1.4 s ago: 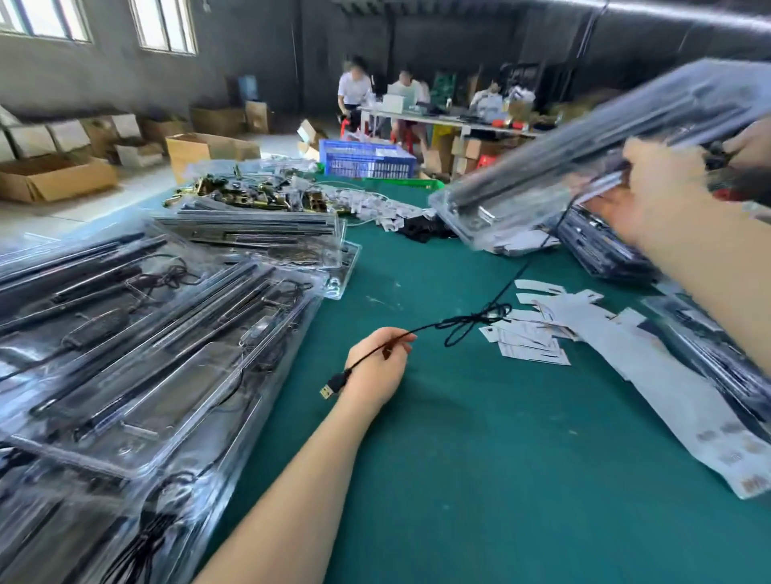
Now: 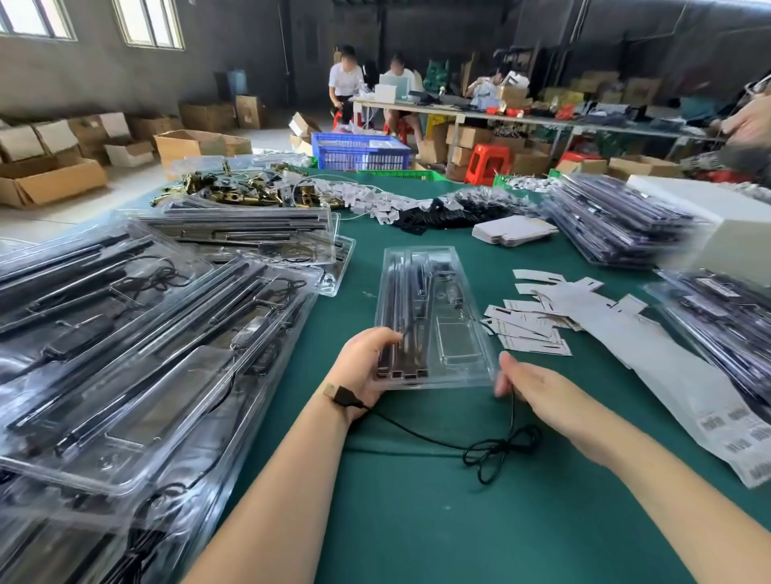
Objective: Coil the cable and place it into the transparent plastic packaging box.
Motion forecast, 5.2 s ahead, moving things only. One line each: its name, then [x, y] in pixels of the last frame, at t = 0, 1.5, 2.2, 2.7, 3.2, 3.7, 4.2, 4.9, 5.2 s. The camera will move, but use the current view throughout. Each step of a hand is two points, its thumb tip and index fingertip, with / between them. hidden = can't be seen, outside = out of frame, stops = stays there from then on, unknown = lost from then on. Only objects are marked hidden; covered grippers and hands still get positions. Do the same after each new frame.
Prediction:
black USB cable: [494, 448] [443, 382] [479, 333] [459, 320] [464, 337] [455, 333] [458, 334] [442, 333] [438, 332]
left hand: [403, 343]/[402, 338] [356, 343]/[384, 333] [462, 352]/[473, 347] [453, 321]/[468, 305] [465, 335]/[483, 339] [454, 330]/[470, 341] [465, 333]/[480, 338] [446, 325]/[459, 327] [439, 322]/[452, 315]
right hand: [497, 356]/[495, 397] [480, 382]/[485, 393] [497, 283]/[477, 255] [520, 339]/[509, 329] [491, 350]/[485, 316] [463, 364]/[471, 335] [466, 363]/[471, 313] [459, 368]/[455, 323] [480, 363]/[485, 341]

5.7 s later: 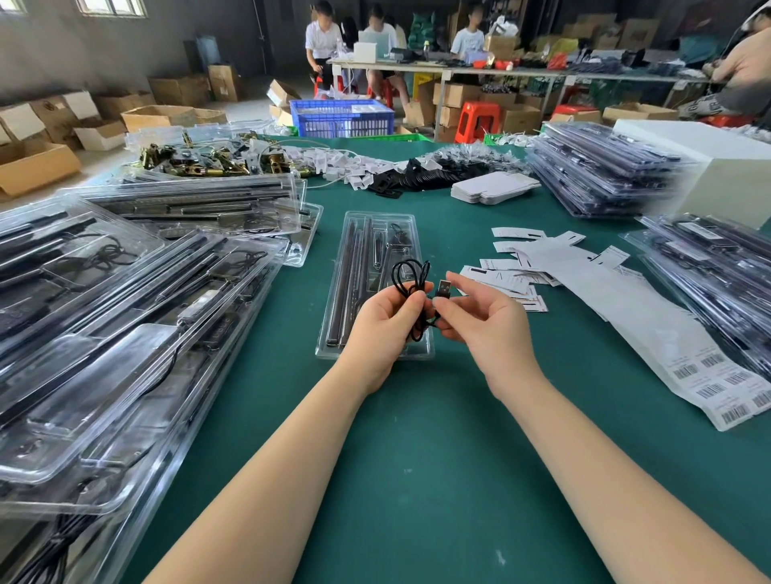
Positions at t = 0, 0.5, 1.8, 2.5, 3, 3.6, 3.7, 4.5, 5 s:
black USB cable: [416, 296] [426, 297] [520, 295] [470, 317] [453, 320] [461, 313] [461, 309] [457, 299] [457, 301]
left hand: [421, 294]/[434, 288] [433, 297]/[448, 292] [382, 294]/[389, 267] [391, 311]/[411, 293] [394, 313]/[417, 302] [398, 317]/[417, 303] [393, 315]/[410, 299] [433, 345]/[414, 317] [423, 358]/[401, 348]
right hand: [436, 301]/[443, 274] [443, 299]/[441, 283] [531, 279]/[516, 281] [463, 302]/[469, 319] [455, 334]/[475, 311] [457, 306]/[459, 319] [458, 293]/[460, 307] [444, 281]/[441, 297] [446, 286]/[457, 293]

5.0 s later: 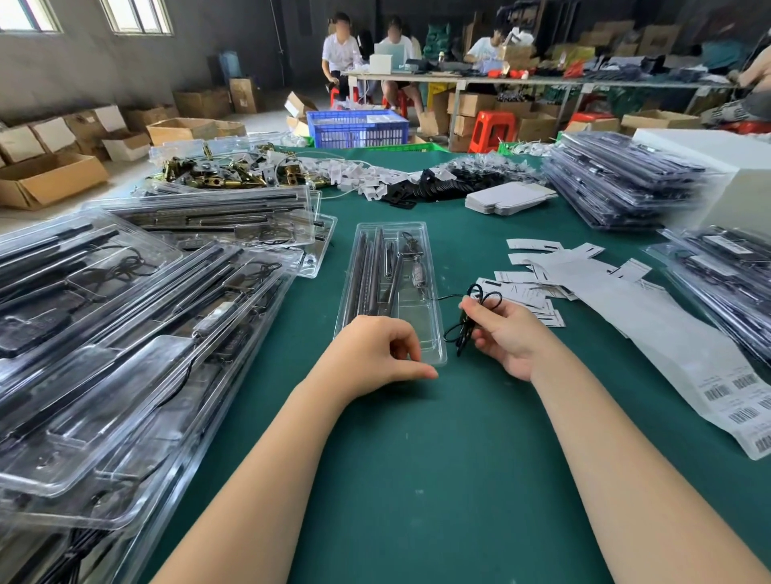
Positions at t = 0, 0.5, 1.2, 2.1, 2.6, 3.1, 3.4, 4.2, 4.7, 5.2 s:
black USB cable: [471, 315] [467, 318] [466, 317] [463, 309] [451, 308] [442, 312] [441, 315] [427, 337] [426, 342] [415, 338]
left hand: [436, 374]/[413, 364] [436, 367]/[415, 364] [401, 355]/[438, 343] [402, 345]/[435, 332] [437, 363]/[432, 347] [434, 363]/[432, 349] [434, 364]/[432, 348] [440, 368]/[433, 349] [436, 368]/[432, 354] [405, 346]/[409, 338]
right hand: [460, 300]/[472, 307] [458, 300]/[477, 308] [459, 300]/[473, 312] [456, 290]/[474, 301] [443, 305]/[460, 305] [426, 315]/[434, 313] [425, 317]/[433, 315] [433, 362]/[416, 339] [423, 345]/[428, 355] [411, 344]/[428, 333]

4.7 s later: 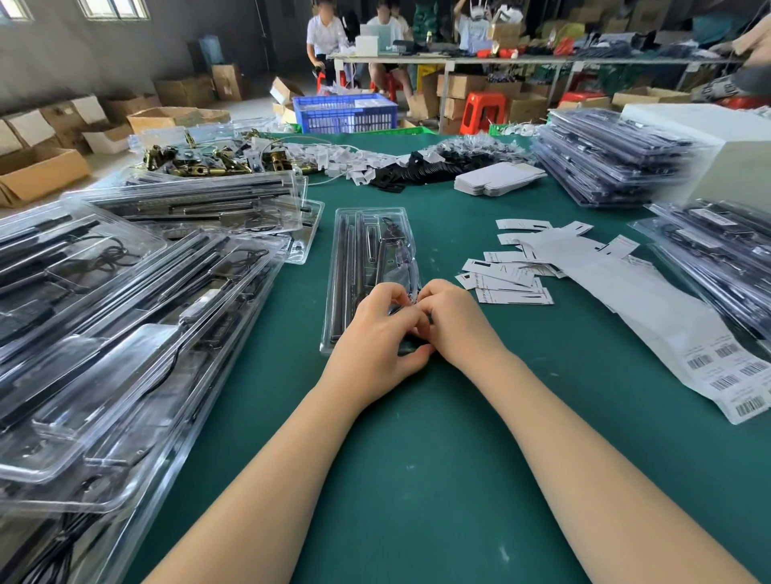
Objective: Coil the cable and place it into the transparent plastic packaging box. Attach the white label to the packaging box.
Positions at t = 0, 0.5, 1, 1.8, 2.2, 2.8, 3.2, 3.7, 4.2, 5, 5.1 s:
transparent plastic packaging box: [373, 277] [372, 275] [374, 276] [375, 277] [377, 276] [393, 279] stops
black USB cable: [416, 323] [404, 318] [395, 314] [406, 317] [403, 313] [412, 316] [411, 316] [408, 316] [402, 318] stops
white label: hidden hidden hidden hidden hidden [501, 293] [518, 299] [444, 328] [433, 319] [424, 306] [421, 304]
left hand: [425, 348]/[420, 333] [394, 327]/[397, 318] [407, 331]/[377, 298] [414, 329]/[397, 304] [406, 329]/[401, 296] [410, 338]/[409, 303] [420, 340]/[396, 304] [414, 337]/[394, 305] stops
right hand: [413, 326]/[417, 335] [400, 325]/[417, 314] [402, 323]/[408, 314] [403, 318]/[415, 294] [491, 298]/[501, 287] [501, 304]/[516, 289] [518, 289]/[515, 289] [451, 340]/[440, 328] [434, 332]/[428, 317] [423, 314]/[428, 300] [423, 313]/[423, 298]

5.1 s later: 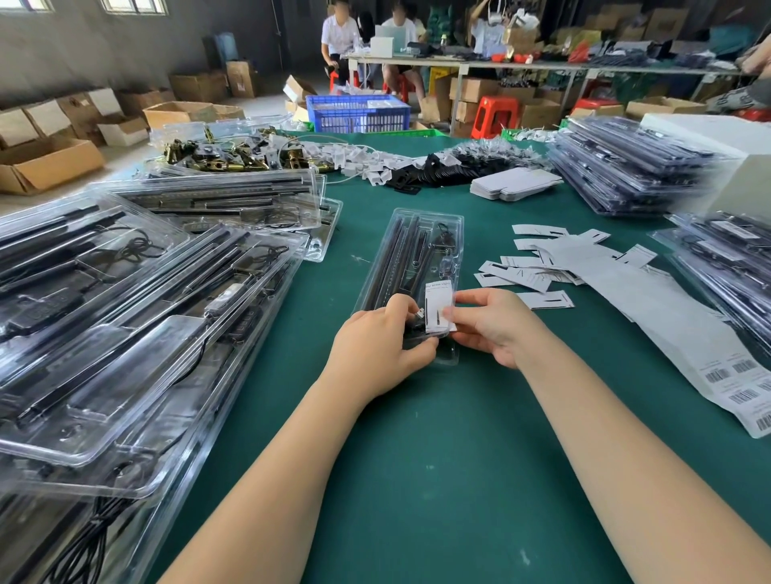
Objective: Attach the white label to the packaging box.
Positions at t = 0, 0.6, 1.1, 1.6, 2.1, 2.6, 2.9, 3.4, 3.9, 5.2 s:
transparent plastic packaging box: [413, 279] [413, 280] [413, 280] [414, 281] [408, 278] [411, 274] [409, 265] [386, 232] [371, 237] [361, 254]
black USB cable: [418, 323] [422, 330] [422, 334] [422, 337] hidden hidden hidden [420, 298] [409, 304] [400, 292]
white label: [440, 306] [435, 301] [434, 304] [437, 309] [437, 307] [438, 294] [434, 283] [433, 275] [423, 280] [401, 261]
left hand: [434, 336]/[413, 309] [434, 340]/[413, 310] [434, 344]/[413, 313] [444, 359]/[427, 315] [446, 346]/[424, 310] [433, 341]/[412, 274] [416, 327]/[408, 272] [381, 297]/[382, 283] [399, 303]/[375, 286] [380, 290]/[375, 286]
right hand: [442, 315]/[442, 300] [451, 303]/[442, 301] [441, 310]/[445, 301] [450, 313]/[461, 291] [451, 308]/[453, 323] [432, 307]/[438, 319] [428, 294]/[430, 308] [440, 303]/[432, 302] [432, 305]/[422, 302] [453, 286]/[433, 273]

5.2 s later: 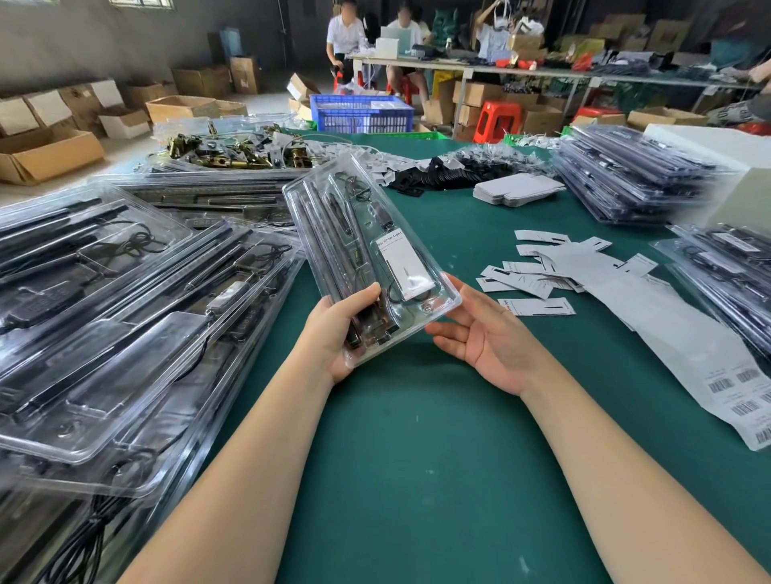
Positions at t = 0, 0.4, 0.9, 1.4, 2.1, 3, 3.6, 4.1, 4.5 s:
transparent plastic packaging box: [365, 255] [376, 256] [381, 255] [361, 258] [371, 262] [371, 263] [374, 264] [374, 261] [381, 263]
black USB cable: [402, 295] [410, 305] [417, 308] [405, 300] [411, 307] [411, 305] [413, 302] [413, 301] [419, 305]
white label: [405, 264] [413, 271] [419, 277] [404, 267] [409, 272] [415, 274] [420, 277] [419, 277] [426, 283]
left hand: [382, 292]/[378, 288] [388, 297]/[374, 294] [392, 300]/[373, 295] [384, 295]/[374, 289] [390, 300]/[375, 295] [393, 301]/[378, 294] [397, 302]/[379, 294] [396, 304]/[379, 295] [402, 309]/[388, 297]
right hand: [457, 291]/[437, 277] [456, 289]/[441, 283] [449, 308]/[448, 291] [436, 304]/[450, 293] [444, 320]/[410, 310] [411, 307]/[412, 303] [418, 309]/[426, 297] [416, 313]/[432, 284] [420, 323]/[424, 275]

